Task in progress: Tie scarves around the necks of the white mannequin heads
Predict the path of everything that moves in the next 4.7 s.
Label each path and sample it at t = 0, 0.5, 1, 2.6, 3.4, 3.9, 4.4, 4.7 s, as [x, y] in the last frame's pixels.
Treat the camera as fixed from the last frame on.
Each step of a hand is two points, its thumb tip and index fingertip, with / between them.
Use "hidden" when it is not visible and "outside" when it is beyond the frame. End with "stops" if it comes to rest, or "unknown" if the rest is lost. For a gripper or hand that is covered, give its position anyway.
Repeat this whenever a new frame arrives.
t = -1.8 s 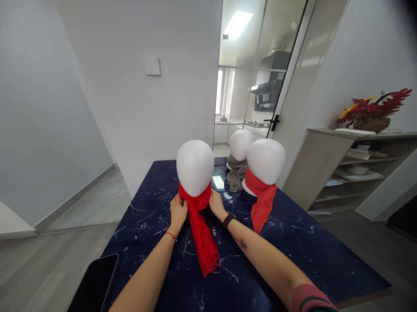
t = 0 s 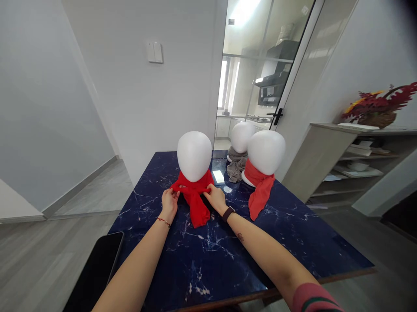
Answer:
white mannequin head: [194, 159] [194, 159] [194, 159] [194, 163] [195, 165] [194, 168] [197, 173] [194, 165]
bright red scarf: [194, 195] [196, 187] [201, 193] [195, 194] [191, 197] [185, 181] [171, 143] [211, 198]
left hand: [174, 188]/[173, 189] [166, 186]/[165, 187] [178, 192]/[178, 186] [182, 204]/[184, 197] [183, 204]/[178, 187] [182, 205]/[180, 192] [182, 204]/[176, 192] [179, 202]/[178, 196]
right hand: [205, 191]/[206, 191] [225, 183]/[223, 180] [228, 181]/[230, 178] [206, 203]/[211, 188] [226, 193]/[224, 191] unknown

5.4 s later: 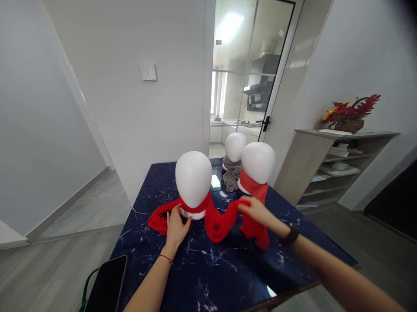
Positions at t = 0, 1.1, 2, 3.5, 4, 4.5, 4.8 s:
white mannequin head: [194, 181] [194, 180] [193, 182] [194, 183] [193, 180] [158, 163] [148, 163]
bright red scarf: [218, 223] [240, 227] [207, 146] [217, 257] [230, 237] [207, 196] [188, 176]
left hand: [189, 216]/[182, 205] [184, 215]/[184, 209] [190, 220]/[185, 205] [186, 231]/[189, 221] [203, 203]/[186, 193] [166, 183]/[153, 177] [159, 181]/[147, 176]
right hand: [239, 205]/[239, 208] [278, 184]/[266, 179] [208, 136]/[207, 135] [214, 245]/[206, 230] [231, 261]/[223, 230] [206, 189]/[203, 183] [188, 172]/[193, 163]

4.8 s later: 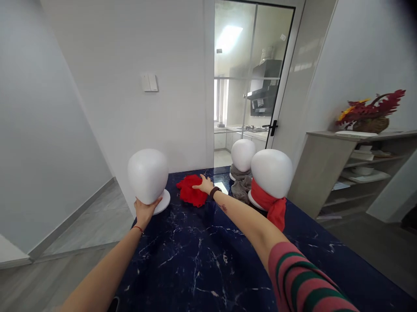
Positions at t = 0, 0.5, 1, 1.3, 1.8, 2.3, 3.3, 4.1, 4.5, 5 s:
white mannequin head: [148, 178] [154, 170] stops
white mannequin head: [271, 175] [271, 175] [271, 175] [272, 173] [275, 177] [216, 194] [195, 208] stops
coral red scarf: [272, 206] [272, 206] [273, 213] [271, 213] [273, 214] [226, 261] [209, 279] [210, 276] [211, 257] [218, 230]
left hand: [160, 197]/[147, 191] [165, 187]/[150, 181] [165, 200]/[148, 198] [198, 222]/[194, 212] [210, 232]/[215, 225] [213, 237]/[198, 214] [203, 248]/[197, 252] [199, 258]/[196, 265] [192, 257]/[191, 265] [191, 254]/[191, 263]
right hand: [192, 186]/[197, 174] [249, 263]/[241, 249] [287, 206]/[291, 205] [285, 199]/[287, 197] [287, 199]/[287, 201] [236, 222]/[234, 216] [216, 243]/[220, 228] [221, 232]/[224, 224] [230, 217]/[232, 213] [222, 187]/[223, 181]

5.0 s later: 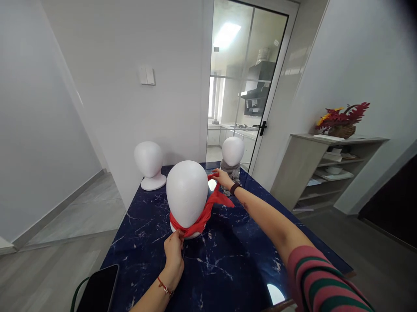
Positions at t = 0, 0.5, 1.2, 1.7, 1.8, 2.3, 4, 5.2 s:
white mannequin head: [187, 195] [187, 196] [189, 198] [189, 194] [189, 194] [189, 194] hidden [254, 171]
coral red scarf: [205, 215] [207, 213] [156, 202] [216, 228] [226, 233] [224, 222] [217, 216] [207, 223]
left hand: [182, 232]/[181, 238] [181, 226]/[165, 216] [181, 224]/[172, 215] [174, 226]/[173, 216] [173, 227]/[174, 217] [183, 223]/[174, 214] [183, 228]/[179, 215] [183, 225]/[182, 233]
right hand: [211, 178]/[212, 173] [211, 177]/[209, 177] [157, 155]/[155, 155] unknown

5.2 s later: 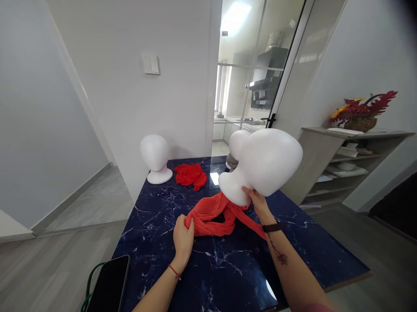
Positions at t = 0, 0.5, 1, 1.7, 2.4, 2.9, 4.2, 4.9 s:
white mannequin head: [266, 165] [200, 173] [148, 179] stops
white mannequin head: [238, 145] [238, 145] [238, 145] [238, 145] [238, 145] [238, 145] [250, 151] [244, 176]
coral red scarf: [215, 217] [227, 205] [226, 206] [220, 217] [189, 202] [190, 199] stops
gray scarf: [231, 162] [231, 162] [231, 162] [231, 162] [231, 162] [231, 162] [244, 169] [259, 207]
left hand: [191, 218]/[190, 226] [197, 224]/[193, 214] [191, 224]/[190, 215] [186, 219]/[188, 211] [191, 203]/[188, 208] [195, 205]/[197, 194] [191, 203]/[196, 191] [228, 218]/[236, 207]

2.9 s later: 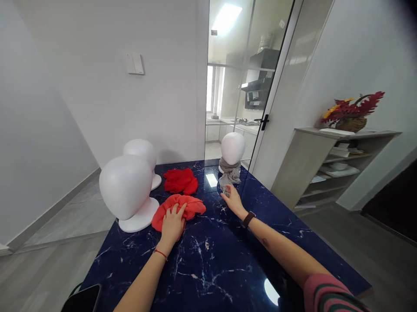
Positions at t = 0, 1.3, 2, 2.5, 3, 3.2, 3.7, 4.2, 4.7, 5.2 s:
white mannequin head: [233, 150] [241, 157] [230, 190] [238, 189] [238, 189] [238, 189] [248, 200] [237, 212] [228, 230] [226, 233]
gray scarf: [229, 175] [232, 179] [243, 238] [251, 237] [246, 237] [246, 235] [250, 244] [252, 279] [223, 305] [240, 168]
left hand: [183, 217]/[186, 203] [179, 214]/[184, 200] [218, 232]/[225, 220] [216, 223]/[219, 219] [198, 215]/[202, 212] [193, 210]/[197, 209] [239, 239]/[223, 206] [227, 246]/[209, 206] [223, 262]/[206, 220] [221, 261]/[208, 223]
right hand: [222, 194]/[224, 186] [240, 182]/[241, 184] [236, 227]/[235, 218] [250, 212]/[247, 207] [260, 197]/[257, 193] [259, 193]/[257, 194] unknown

